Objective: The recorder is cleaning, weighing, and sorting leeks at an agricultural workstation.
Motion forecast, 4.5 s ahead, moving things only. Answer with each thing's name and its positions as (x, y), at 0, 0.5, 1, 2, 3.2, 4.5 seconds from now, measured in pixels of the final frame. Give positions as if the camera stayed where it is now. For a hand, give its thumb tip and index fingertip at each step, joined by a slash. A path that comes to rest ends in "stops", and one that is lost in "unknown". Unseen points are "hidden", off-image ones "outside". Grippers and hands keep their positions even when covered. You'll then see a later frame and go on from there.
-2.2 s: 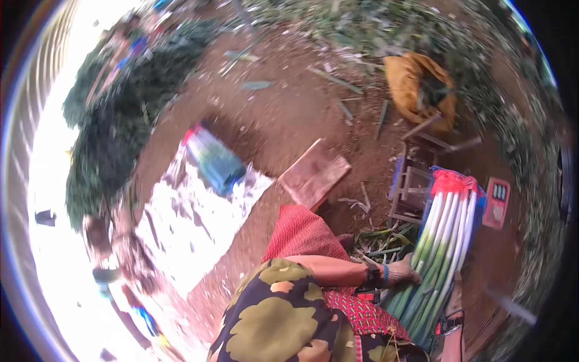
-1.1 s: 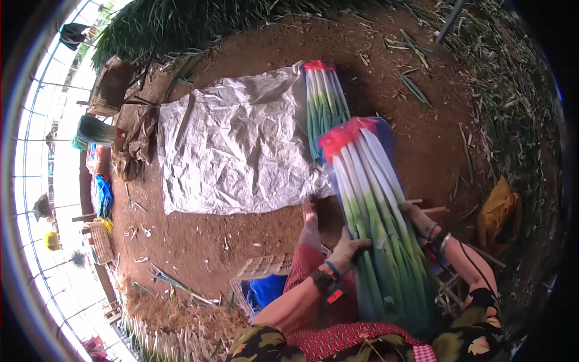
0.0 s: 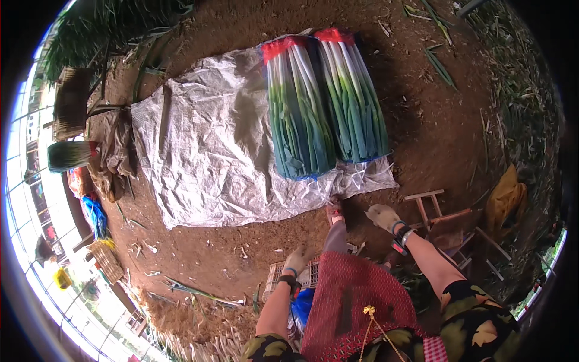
metal end plate with two prongs: hidden hidden hidden (395, 328) (376, 321) (409, 314)
left hand: (312, 257)/(307, 250) (300, 271)/(296, 264) (312, 283)/(307, 276) (469, 228)/(467, 213) (469, 268)/(470, 263) (470, 266)/(470, 263)
right hand: (367, 215)/(373, 219) (409, 243)/(407, 242) (435, 295)/(431, 293) (364, 313)/(358, 310) (355, 318)/(353, 317) (396, 308)/(392, 305)

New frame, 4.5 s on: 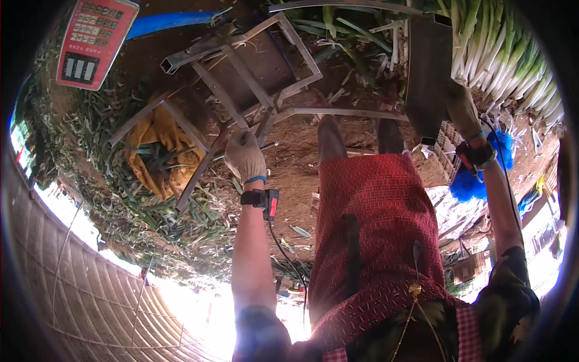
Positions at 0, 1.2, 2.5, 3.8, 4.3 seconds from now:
metal end plate with two prongs: (429, 77) (327, 36) stops
left hand: (250, 133)/(250, 133) (252, 138)/(251, 136) (227, 154)/(226, 153) (201, 171)/(195, 167) (196, 174)/(190, 170)
right hand: (440, 89)/(439, 88) (338, 50)/(345, 44) (455, 53)/(463, 54) (387, 31)/(393, 25) (405, 22)/(412, 20)

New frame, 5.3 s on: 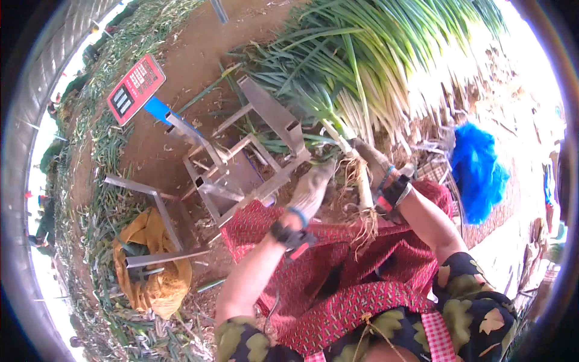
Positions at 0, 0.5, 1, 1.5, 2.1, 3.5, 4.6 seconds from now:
bunch of leeks: (333, 122) (325, 144) (330, 150) (321, 145) (320, 137) (319, 140) (320, 155)
left hand: (326, 173)/(334, 176) (327, 186)/(331, 189) (352, 213)/(354, 216) (347, 208)/(349, 211) (348, 202)/(352, 206) (352, 195)/(356, 195) (352, 203)/(354, 202)
right hand: (357, 143)/(346, 147) (336, 178)/(340, 185) (337, 171)/(340, 177) (341, 154)/(345, 153) (381, 122)/(391, 115) (362, 149)/(360, 145) (328, 177)/(327, 181)

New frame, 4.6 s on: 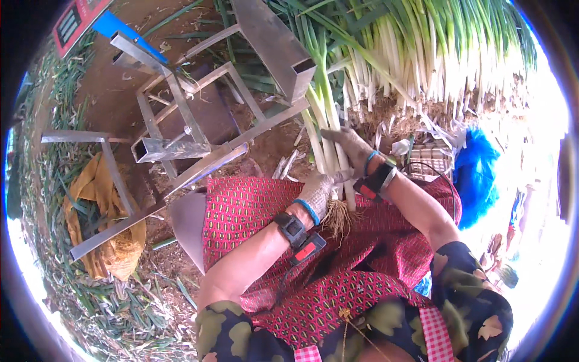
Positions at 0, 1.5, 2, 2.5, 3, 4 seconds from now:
bunch of leeks: (321, 104) (464, 134) outside (113, 89) (171, 115) (170, 102)
left hand: (349, 174)/(349, 171) (446, 90)/(449, 98) unknown
right hand: (327, 135)/(322, 139) (478, 253)/(469, 233) (496, 186)/(538, 88) (149, 54)/(131, 45) (214, 86)/(198, 66) (190, 95)/(177, 72)

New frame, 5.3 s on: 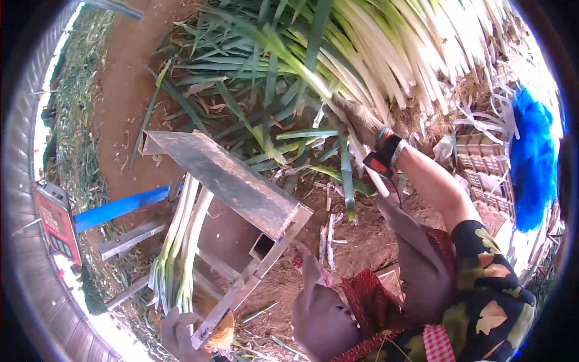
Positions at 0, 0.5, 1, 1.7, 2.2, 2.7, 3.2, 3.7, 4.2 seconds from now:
bunch of leeks: (312, 81) (300, 87) (297, 113) (300, 114) (289, 129) (297, 132) (320, 124) (277, 122) (284, 120)
left hand: (174, 334)/(172, 325) (209, 361)/(198, 352) (361, 222)/(358, 215) (351, 239)/(350, 234) (359, 246)/(351, 244) (359, 246)/(353, 242) (369, 259)/(361, 245) (332, 240)/(328, 231) (342, 235)/(337, 227)
right hand: (333, 104)/(331, 114) (323, 106)/(302, 121) (310, 137)/(305, 153) (344, 160)/(347, 157) (287, 149)/(293, 150) (302, 135)/(304, 144) (328, 151)/(333, 152) (377, 67)/(387, 48) (370, 60)/(382, 47)

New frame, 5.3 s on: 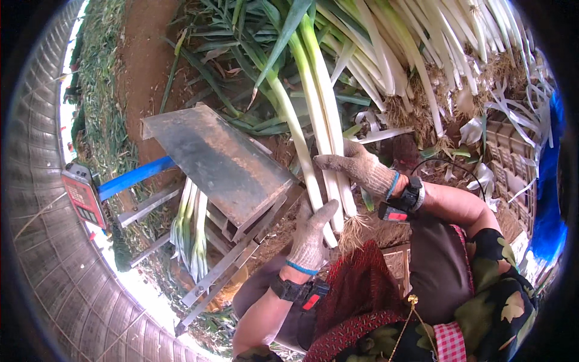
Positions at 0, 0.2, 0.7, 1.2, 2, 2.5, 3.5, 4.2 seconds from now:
bunch of leeks: (308, 95) (311, 96) (302, 109) (327, 286) (356, 142) (370, 114) (356, 126) (335, 197)
left hand: (338, 204)/(335, 191) (354, 212)/(352, 203) (385, 308)/(390, 257) outside/(339, 355) outside/(328, 360) outside/(358, 361) (335, 342)/(352, 320) (326, 339)/(337, 322)
right hand: (320, 164)/(321, 155) (324, 167)/(325, 154) (341, 100)/(317, 119) (359, 173)/(332, 150) (348, 136)/(327, 133) (372, 113)/(349, 101) (361, 110)/(345, 114) (337, 189)/(315, 184)

